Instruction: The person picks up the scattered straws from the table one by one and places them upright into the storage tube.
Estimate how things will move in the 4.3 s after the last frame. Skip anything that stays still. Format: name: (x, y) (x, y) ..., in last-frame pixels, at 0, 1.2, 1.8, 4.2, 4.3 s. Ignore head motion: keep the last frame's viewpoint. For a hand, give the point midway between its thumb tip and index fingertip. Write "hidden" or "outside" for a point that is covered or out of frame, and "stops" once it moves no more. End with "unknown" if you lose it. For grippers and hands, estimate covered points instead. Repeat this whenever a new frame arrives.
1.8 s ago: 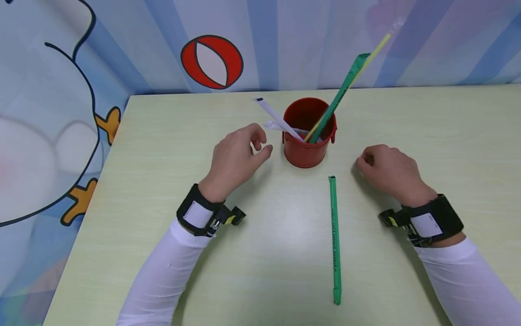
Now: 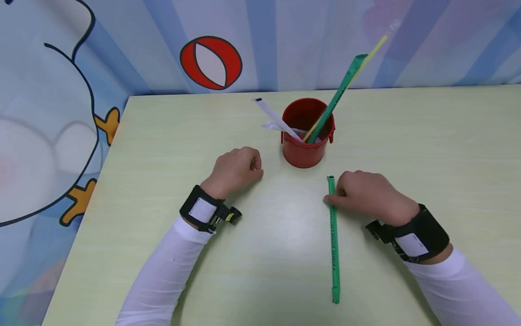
green paper-wrapped straw: (335, 239) (348, 226) (352, 200) hidden (369, 63)
right hand: (331, 200) (342, 191) (344, 169) unknown

